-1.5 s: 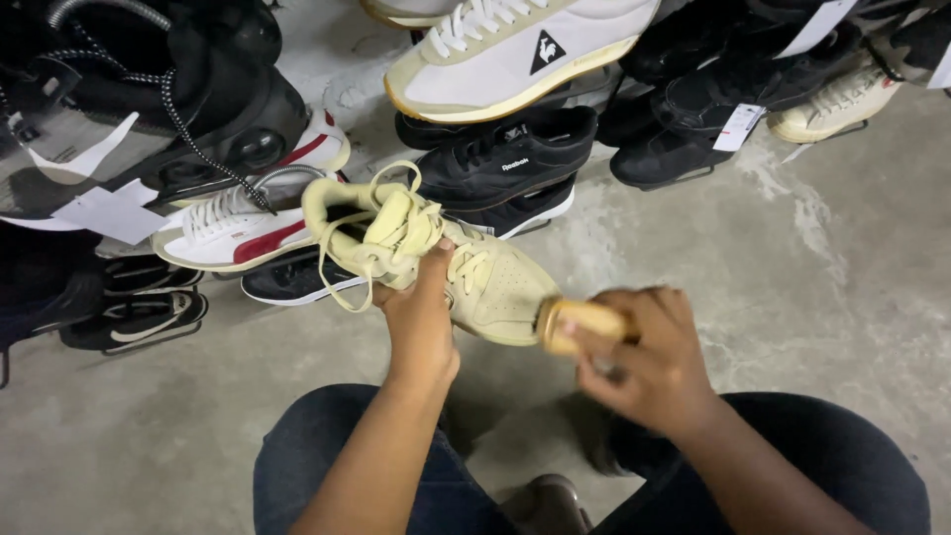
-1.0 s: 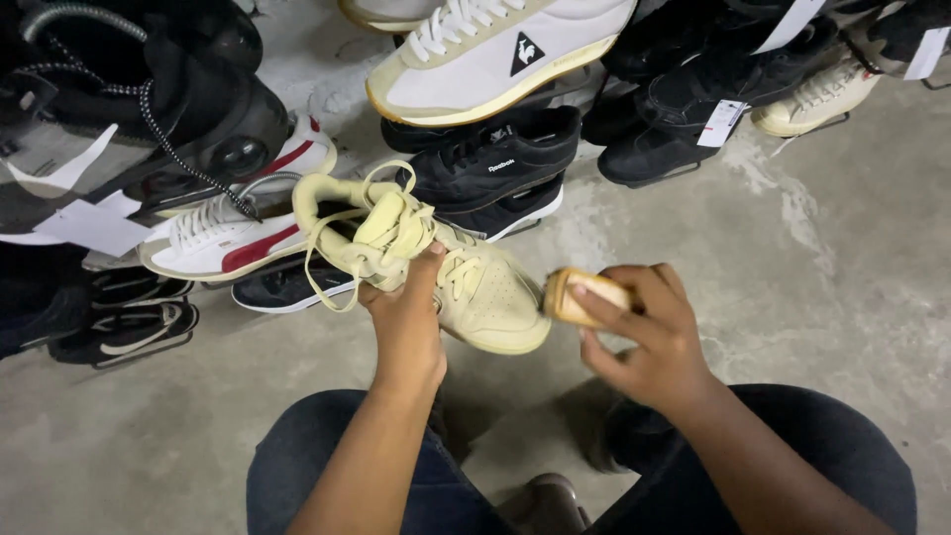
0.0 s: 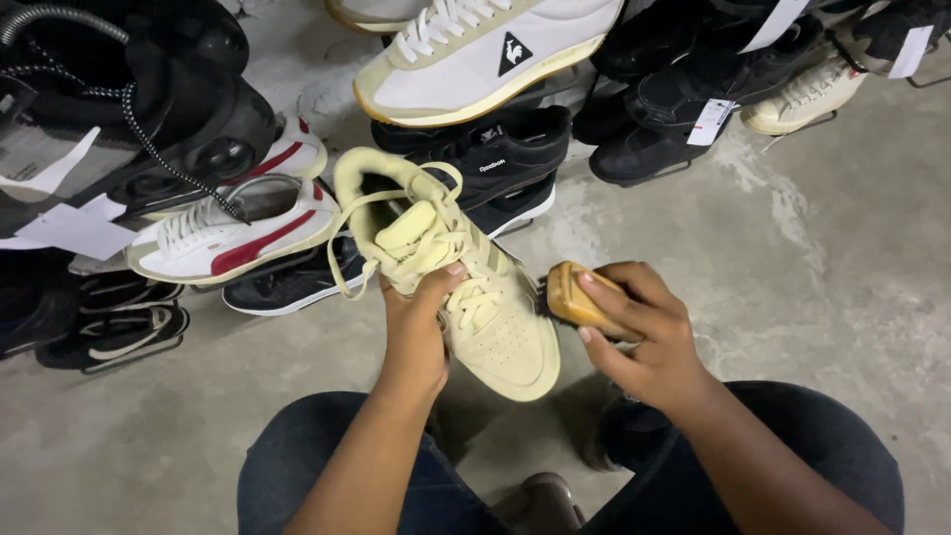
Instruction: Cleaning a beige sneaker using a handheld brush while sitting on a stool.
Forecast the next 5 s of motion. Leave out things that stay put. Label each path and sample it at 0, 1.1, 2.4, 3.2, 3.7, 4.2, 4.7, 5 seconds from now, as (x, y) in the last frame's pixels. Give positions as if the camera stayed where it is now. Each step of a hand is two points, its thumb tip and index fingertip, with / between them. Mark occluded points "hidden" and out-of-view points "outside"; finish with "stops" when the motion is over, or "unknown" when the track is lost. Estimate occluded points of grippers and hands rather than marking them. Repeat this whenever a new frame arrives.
beige sneaker: (449, 273) (469, 282) (410, 271) (410, 275) (477, 294) (521, 311) (509, 299) (505, 298)
wooden shoe brush: (585, 300) (572, 303) (525, 354) (549, 316) (578, 300) (612, 297) (577, 308) (565, 319)
left hand: (471, 262)/(409, 234) (495, 272)/(433, 241) (442, 271)/(377, 277) (469, 268)/(389, 287) (503, 286)/(450, 259) (488, 292)/(480, 255) (489, 276)/(470, 257) (481, 251)/(453, 244)
right hand: (584, 319)/(581, 273) (573, 321)/(567, 278) (524, 374)/(505, 359) (551, 334)/(534, 303) (595, 309)/(606, 247) (646, 300)/(623, 257) (574, 332)/(563, 301) (569, 340)/(555, 315)

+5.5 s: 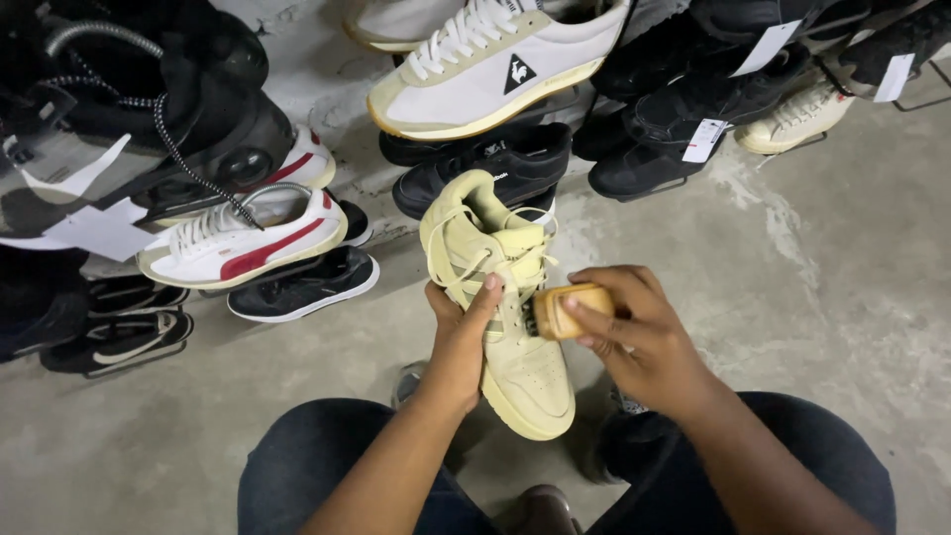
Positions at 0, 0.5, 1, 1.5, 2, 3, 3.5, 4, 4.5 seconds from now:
beige sneaker: (501, 305) (515, 312) (516, 316) (525, 320) (527, 322) (525, 317) (510, 308) stops
wooden shoe brush: (571, 311) (574, 303) (606, 276) (611, 273) (610, 269) (606, 274) (576, 310) (574, 325) (581, 349)
left hand: (497, 272)/(453, 267) (513, 279)/(473, 272) (521, 284)/(476, 272) (538, 301)/(487, 272) (534, 312)/(493, 268) (538, 309)/(497, 269) (500, 285)/(474, 270) (497, 276)/(467, 268) (513, 282)/(475, 266)
right hand: (578, 331)/(564, 303) (575, 314)/(568, 293) (604, 291)/(601, 268) (606, 294)/(616, 259) (611, 293)/(618, 256) (607, 294)/(610, 261) (574, 338)/(573, 301) (570, 348)/(564, 320) (571, 371)/(559, 342)

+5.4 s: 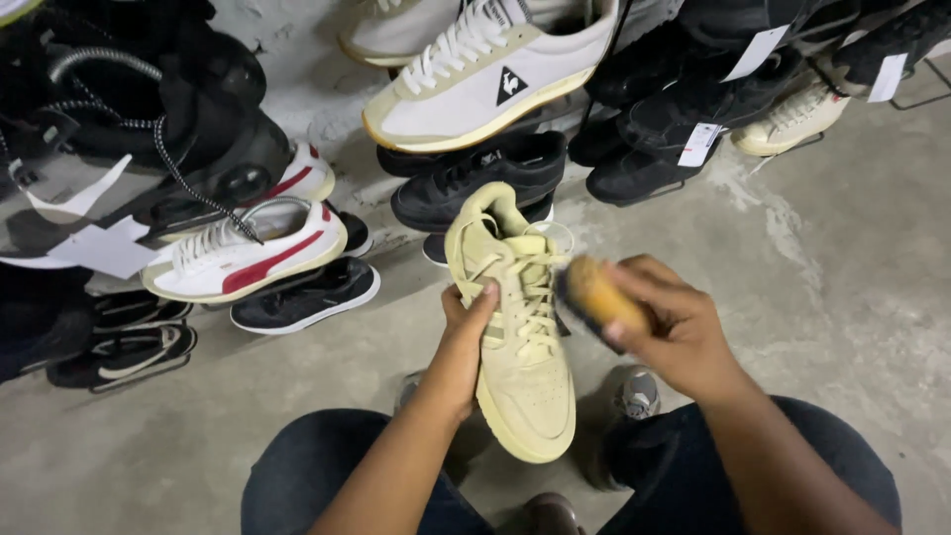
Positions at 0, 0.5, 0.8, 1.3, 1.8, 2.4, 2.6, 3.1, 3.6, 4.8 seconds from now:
beige sneaker: (514, 321) (513, 341) (519, 339) (511, 318) (487, 302) (478, 293) (468, 292) (473, 301) (472, 302) (481, 310)
wooden shoe brush: (600, 303) (603, 277) (578, 298) (566, 333) (583, 337) (555, 354) (554, 375) (556, 346) stops
left hand: (490, 278)/(474, 282) (489, 291)/(540, 296) (505, 292)/(523, 268) (504, 284)/(503, 254) (476, 274)/(469, 244) (461, 243)/(446, 230) (441, 243)/(466, 236) (441, 250)/(471, 248) (443, 249)/(483, 242) (446, 262)/(512, 262)
right hand: (606, 327)/(605, 272) (601, 303)/(612, 225) (576, 329)/(581, 261) (557, 364)/(537, 302) (589, 362)/(553, 320) (571, 373)/(542, 331) (563, 400)/(535, 326) (563, 359)/(544, 308) (544, 382)/(536, 334) (554, 401)/(540, 323)

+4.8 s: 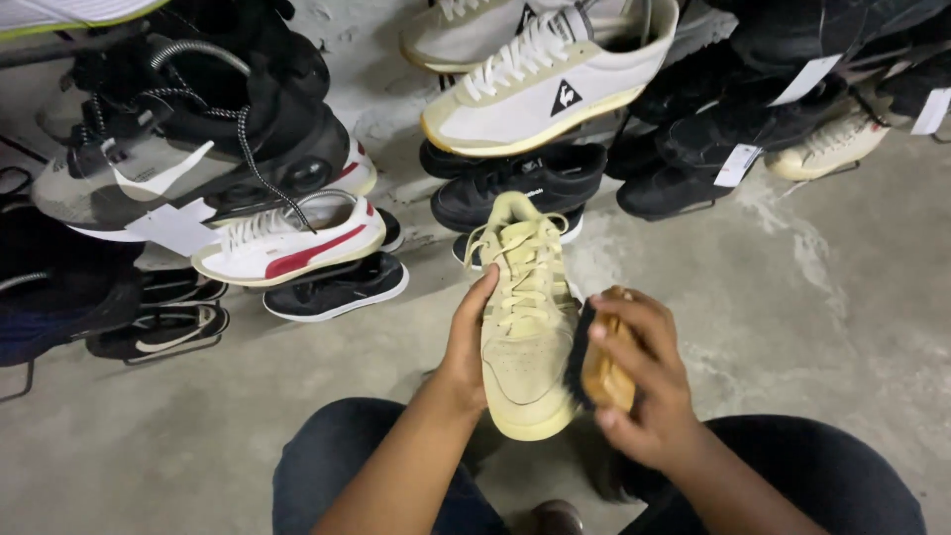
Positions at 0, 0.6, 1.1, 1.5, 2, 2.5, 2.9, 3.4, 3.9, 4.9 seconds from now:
beige sneaker: (526, 315) (522, 304) (497, 292) (495, 298) (527, 313) (547, 320) (534, 328) (555, 349) (580, 374) (528, 326)
wooden shoe brush: (600, 358) (603, 353) (608, 352) (604, 353) (619, 332) (628, 321) (634, 337) (629, 320) (718, 268) (611, 370)
left hand: (496, 266)/(558, 271) (503, 266)/(520, 241) (473, 246)/(447, 255) (459, 248)/(487, 249) (498, 259)/(541, 258) (528, 273)/(574, 286) (515, 297)/(541, 297) (539, 299)/(575, 307) (555, 330)/(594, 342) (511, 292)/(559, 295)
right hand: (602, 407)/(592, 331) (582, 405)/(582, 340) (588, 394)/(591, 326) (582, 404)/(592, 332) (612, 356)/(621, 291) (620, 338)/(633, 278) (617, 375)/(622, 307) (632, 330)/(638, 276) (716, 276)/(742, 239) (588, 445)/(585, 369)

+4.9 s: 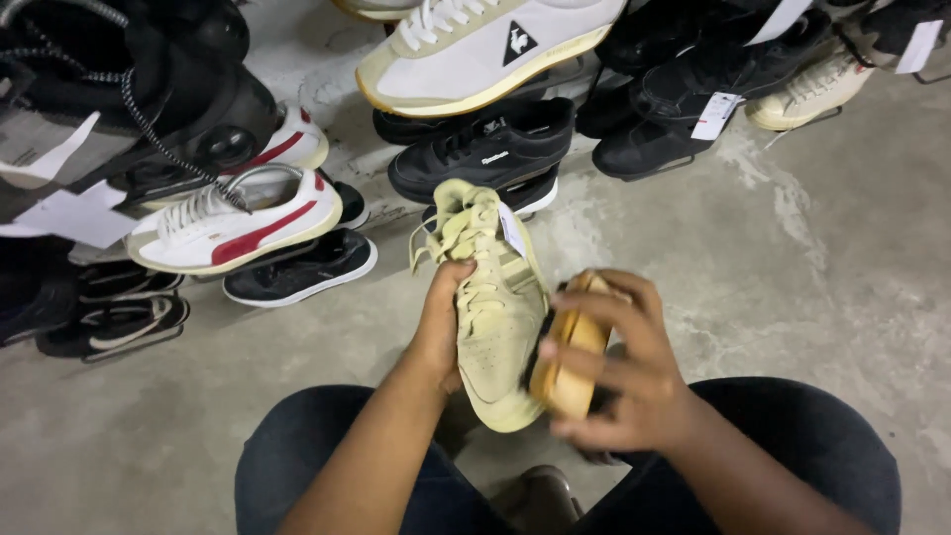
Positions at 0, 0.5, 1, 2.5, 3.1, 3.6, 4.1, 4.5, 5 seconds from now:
beige sneaker: (490, 300) (490, 298) (488, 298) (497, 304) (484, 281) (500, 289) (506, 287) (524, 301) (527, 305)
wooden shoe brush: (571, 346) (580, 307) (557, 357) (574, 317) (610, 345) (572, 316) (600, 277) (592, 299) (600, 288)
left hand: (468, 265)/(523, 265) (461, 260)/(508, 256) (472, 264)/(520, 262) (495, 297)/(495, 278) (460, 293)/(484, 269) (487, 304)/(504, 268) (486, 308)/(500, 271) (504, 314)/(523, 281) (504, 313)/(523, 290)
right hand: (548, 427)/(543, 347) (557, 340)/(567, 275) (536, 438)/(527, 359) (592, 262)/(553, 305) (664, 341)/(564, 330) (538, 369)/(552, 288) (558, 307)/(594, 247) (544, 342)/(575, 271) (557, 323)/(596, 256)

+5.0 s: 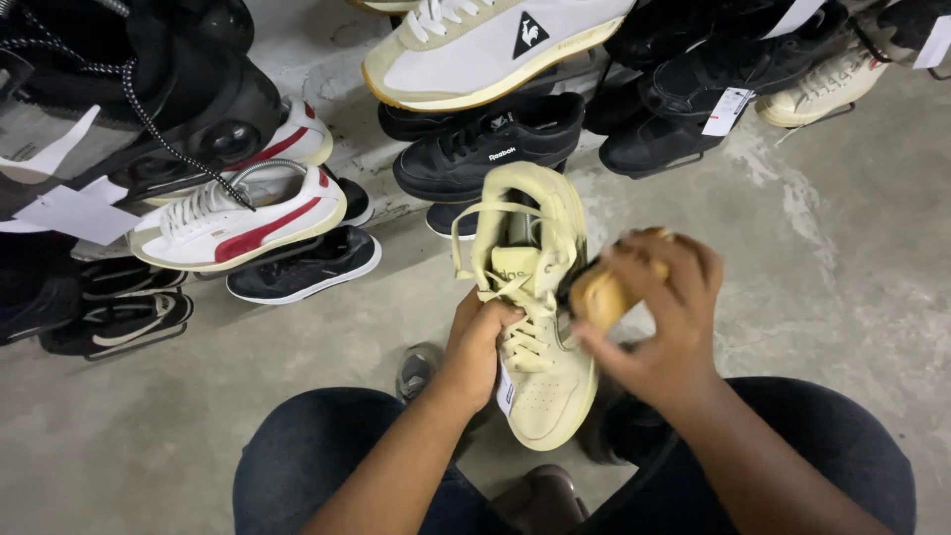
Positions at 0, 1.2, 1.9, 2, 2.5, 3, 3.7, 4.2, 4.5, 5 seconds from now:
beige sneaker: (535, 303) (447, 251) (490, 283) (500, 294) (472, 281) (455, 276) (483, 279) (484, 278) (475, 270) (470, 271)
wooden shoe brush: (612, 285) (575, 311) (671, 248) (663, 245) (565, 305) (552, 313) (570, 301) (576, 302) (558, 309) (551, 336)
left hand: (512, 311)/(531, 287) (515, 281)/(430, 250) (529, 280)/(452, 251) (537, 276)/(463, 252) (487, 268)/(417, 250) (473, 267)/(412, 249) (474, 268)/(441, 238) (470, 264)/(471, 223) (490, 273)/(462, 223) (476, 268)/(458, 218)
right hand: (567, 322)/(608, 252) (534, 350)/(551, 302) (623, 269)/(647, 244) (615, 268)/(663, 232) (559, 324)/(561, 266) (548, 336)/(552, 297) (570, 324)/(575, 264) (577, 324)/(573, 275) (556, 337)/(557, 292) (551, 364)/(543, 323)

